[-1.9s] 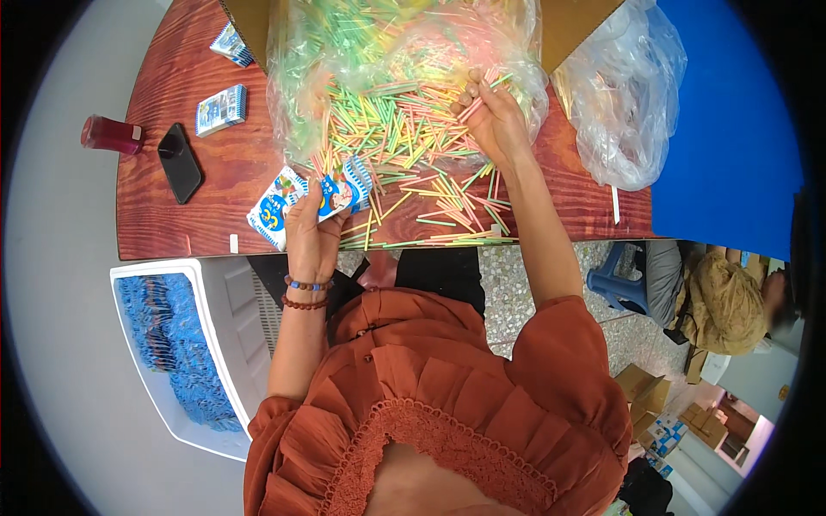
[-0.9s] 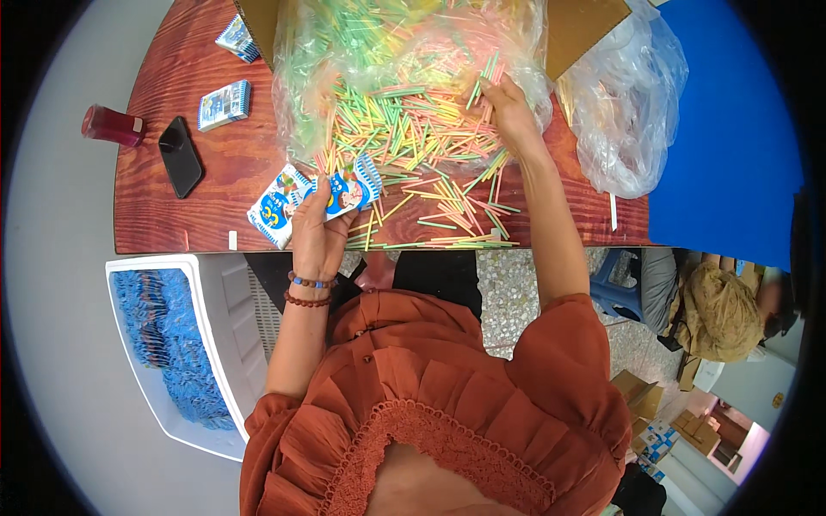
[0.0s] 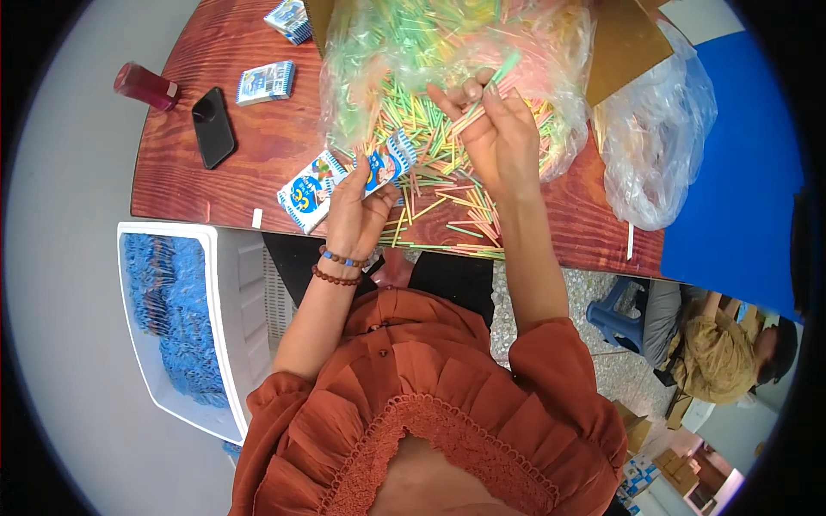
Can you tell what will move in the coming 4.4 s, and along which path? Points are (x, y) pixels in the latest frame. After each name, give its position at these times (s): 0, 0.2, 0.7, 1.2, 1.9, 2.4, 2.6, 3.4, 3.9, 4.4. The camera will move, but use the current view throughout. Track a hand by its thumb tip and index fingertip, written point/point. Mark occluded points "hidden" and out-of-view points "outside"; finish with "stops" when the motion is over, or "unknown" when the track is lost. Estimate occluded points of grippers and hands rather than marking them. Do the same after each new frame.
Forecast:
blue and white candy packet: (387, 163) (385, 162) (388, 165) (360, 139) (256, 105) stops
blue and white candy packet: hidden hidden (398, 197) (398, 197) (398, 197) (384, 193) (375, 183) (357, 186) (367, 186) (364, 176)
bunch of colorful candy straws: (485, 94) (462, 112) (428, 142) hidden hidden hidden hidden hidden hidden hidden
left hand: (360, 158)/(378, 160) (349, 159)/(371, 159) (337, 161)/(361, 160) (304, 150)/(324, 134) (212, 170)/(206, 162) (317, 193)/(294, 175) (327, 183)/(313, 182) (334, 174)/(337, 168) (340, 174)/(343, 171) (334, 168)/(350, 170)
right hand: (488, 91)/(473, 79) (456, 107)/(440, 100) (408, 139)/(399, 124) (336, 133)/(333, 100) (222, 87)/(225, 83) (335, 147)/(335, 139) (379, 158)/(377, 152) (375, 180)/(374, 179) (376, 174)/(373, 177) (401, 188)/(399, 161)

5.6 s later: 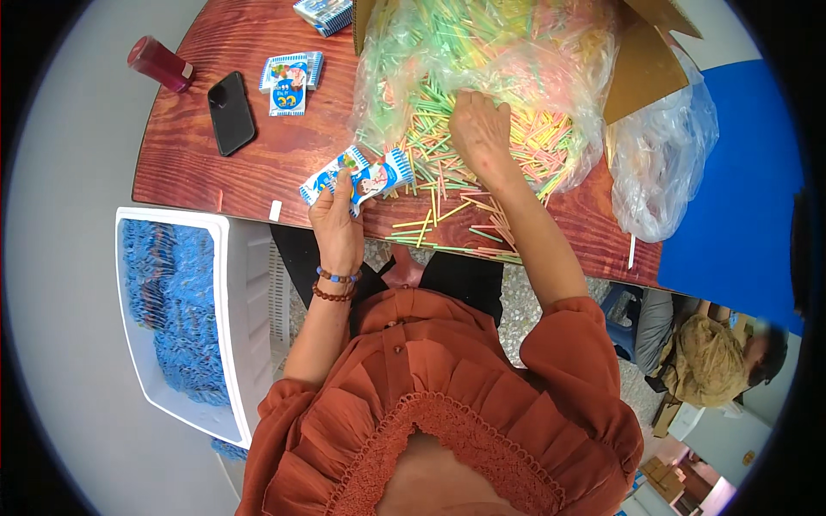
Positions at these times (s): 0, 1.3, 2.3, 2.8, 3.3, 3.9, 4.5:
blue and white candy packet: (378, 177) (435, 146) (425, 145) (423, 134) (350, 122) (277, 107) (286, 100)
bunch of green candy straws: hidden (537, 101) (514, 115) (467, 120) hidden hidden hidden
left hand: (341, 177)/(354, 171) (424, 141)/(440, 150) (409, 131)/(430, 130) (392, 125)/(415, 115) (292, 142)/(315, 117) (213, 167)/(218, 155) (306, 178)/(286, 176)
right hand: (463, 113)/(462, 99) (531, 106)/(526, 96) (496, 117)/(471, 101) (465, 116)/(446, 82) (331, 140)/(349, 89) (245, 99)/(250, 109) (320, 139)/(319, 125)

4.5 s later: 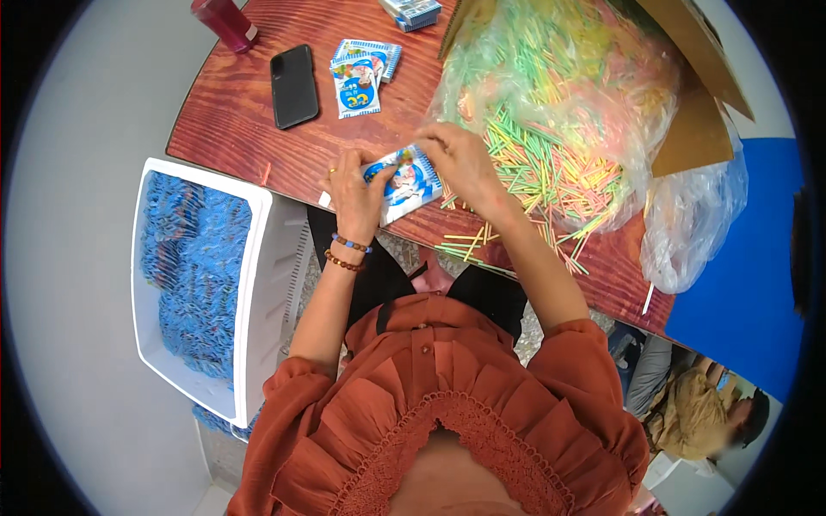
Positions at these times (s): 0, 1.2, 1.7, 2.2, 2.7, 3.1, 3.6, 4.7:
blue and white candy packet: (401, 181) (447, 171) (460, 179) (476, 189) (473, 191) (468, 186) (471, 187) (497, 162)
bunch of yellow candy straws: hidden hidden hidden hidden hidden hidden (607, 166) (628, 174)
left hand: (391, 172)/(371, 164) (490, 175)/(491, 175) (509, 176)/(520, 182) (540, 186)/(549, 199) (527, 186)/(536, 197) (513, 180)/(524, 189) (514, 182)/(524, 189) (533, 157)/(545, 162)
right hand: (422, 138)/(421, 124) (532, 187)/(531, 195) (583, 213)/(585, 196) (569, 236)/(567, 221) (607, 184)/(613, 178) (616, 180)/(611, 171) (607, 171)/(608, 171) (626, 166)/(613, 144)

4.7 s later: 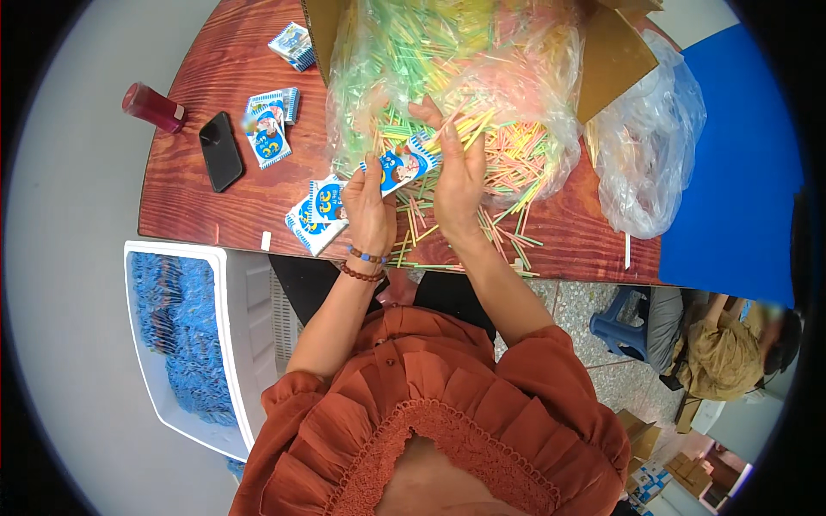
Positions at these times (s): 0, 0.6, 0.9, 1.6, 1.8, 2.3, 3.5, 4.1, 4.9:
blue and white candy packet: (399, 165) (406, 144) (415, 133) (390, 133) (381, 139) (296, 150) (255, 144) (268, 143) (268, 143)
blue and white candy packet: (332, 201) (332, 201) (332, 201) (332, 201) (332, 201) (332, 201) (332, 201) (319, 209) (385, 212)
bunch of yellow candy straws: (463, 130) (459, 118) (478, 93) hidden hidden hidden hidden hidden hidden
left hand: (370, 157)/(388, 155) (372, 134)/(390, 130) (381, 122)/(397, 114) (336, 133)/(354, 127) (314, 147)/(332, 139) (217, 190)/(227, 172) (266, 197)/(245, 184) (306, 214)/(303, 215) (355, 205)/(360, 200)
right hand: (452, 124)/(436, 107) (452, 113)/(429, 90) (464, 87)/(434, 70) (440, 86)/(421, 66) (388, 99)/(364, 86) (234, 193)/(240, 167) (234, 136)/(236, 124) (340, 198)/(348, 166) (400, 196)/(399, 200)

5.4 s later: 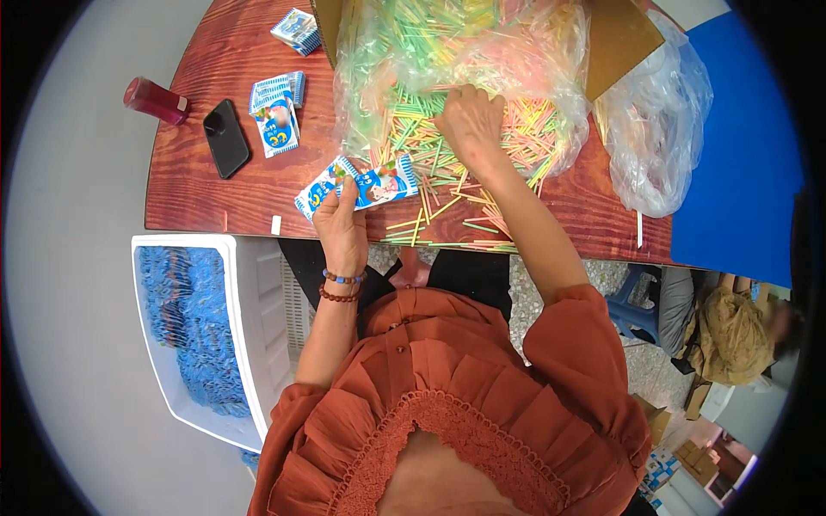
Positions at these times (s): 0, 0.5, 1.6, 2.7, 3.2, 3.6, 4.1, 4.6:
blue and white candy packet: (383, 183) (373, 179) (376, 178) (432, 125) (434, 123) (432, 117) (392, 117) (321, 145)
bunch of green and yellow candy straws: hidden hidden (436, 100) (522, 79) (497, 83) (475, 92) hidden hidden
left hand: (346, 182)/(354, 177) (332, 182)/(344, 180) (336, 179)/(348, 174) (411, 118)/(427, 118) (410, 112)/(427, 105) (405, 111)/(419, 98) (355, 129)/(371, 113) (255, 178)/(255, 164)
right hand: (445, 111)/(455, 101) (455, 109)/(453, 103) (446, 110)/(453, 100) (522, 64)/(502, 60) (489, 78)/(468, 68) (495, 66)/(458, 55) (474, 73)/(447, 75) (272, 159)/(270, 151)

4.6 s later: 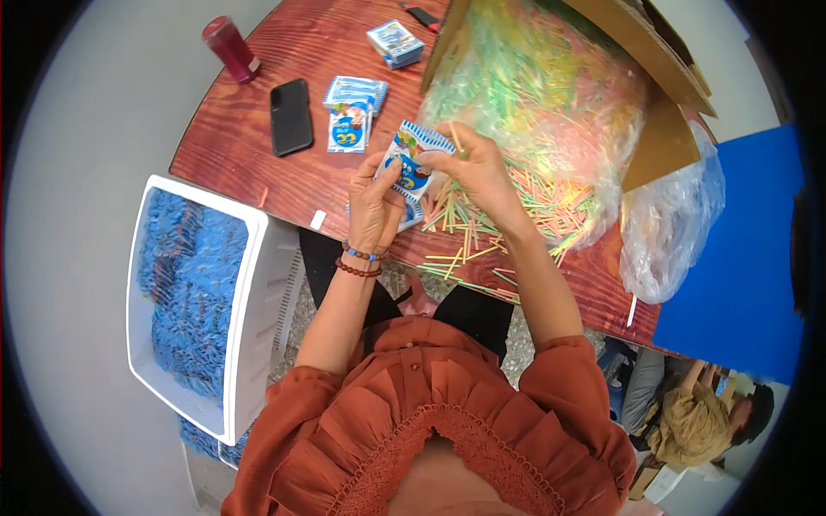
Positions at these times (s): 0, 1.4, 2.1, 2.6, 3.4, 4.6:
blue and white candy packet: (416, 159) (357, 132) stops
blue and white candy packet: (404, 213) (394, 204) (403, 197) (438, 210) (468, 212) (458, 218)
left hand: (395, 164)/(397, 151) (383, 192)/(377, 192) (405, 194)/(403, 192) (452, 202)/(452, 195) (472, 199)/(480, 201) (462, 206)/(467, 209)
right hand: (430, 156)/(425, 148) (496, 185)/(499, 173) (434, 200)/(436, 195) (477, 210)/(475, 211) (505, 238)/(507, 219) (555, 185)/(557, 181)

